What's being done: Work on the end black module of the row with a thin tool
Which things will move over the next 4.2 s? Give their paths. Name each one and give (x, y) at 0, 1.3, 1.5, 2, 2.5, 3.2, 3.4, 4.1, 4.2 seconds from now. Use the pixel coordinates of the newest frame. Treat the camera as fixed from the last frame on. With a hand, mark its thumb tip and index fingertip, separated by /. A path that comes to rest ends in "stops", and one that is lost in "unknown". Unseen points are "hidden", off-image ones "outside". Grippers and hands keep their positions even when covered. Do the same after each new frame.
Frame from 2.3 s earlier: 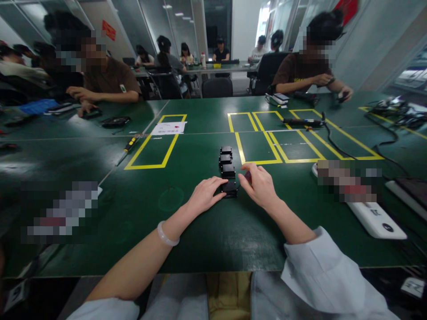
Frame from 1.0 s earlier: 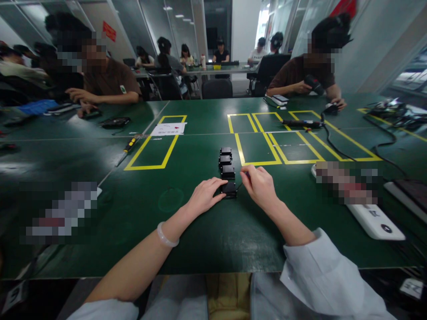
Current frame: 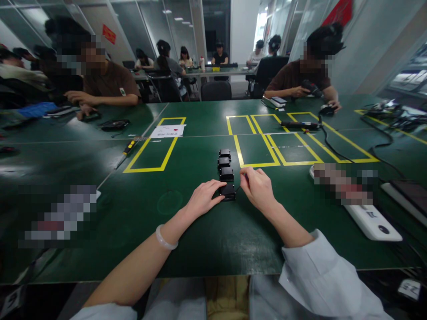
thin screwdriver with purple handle: (240, 187) (241, 179) (240, 178) stops

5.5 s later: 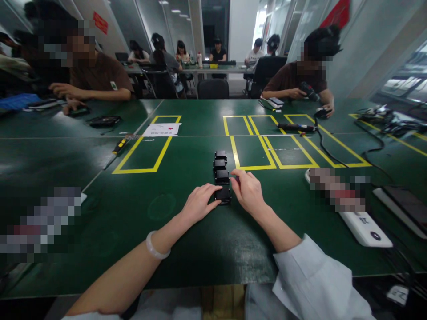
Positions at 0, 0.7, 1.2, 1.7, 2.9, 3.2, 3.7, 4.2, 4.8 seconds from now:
right hand: (232, 180)/(229, 175) (237, 180)/(235, 177) (236, 180)/(237, 179) stops

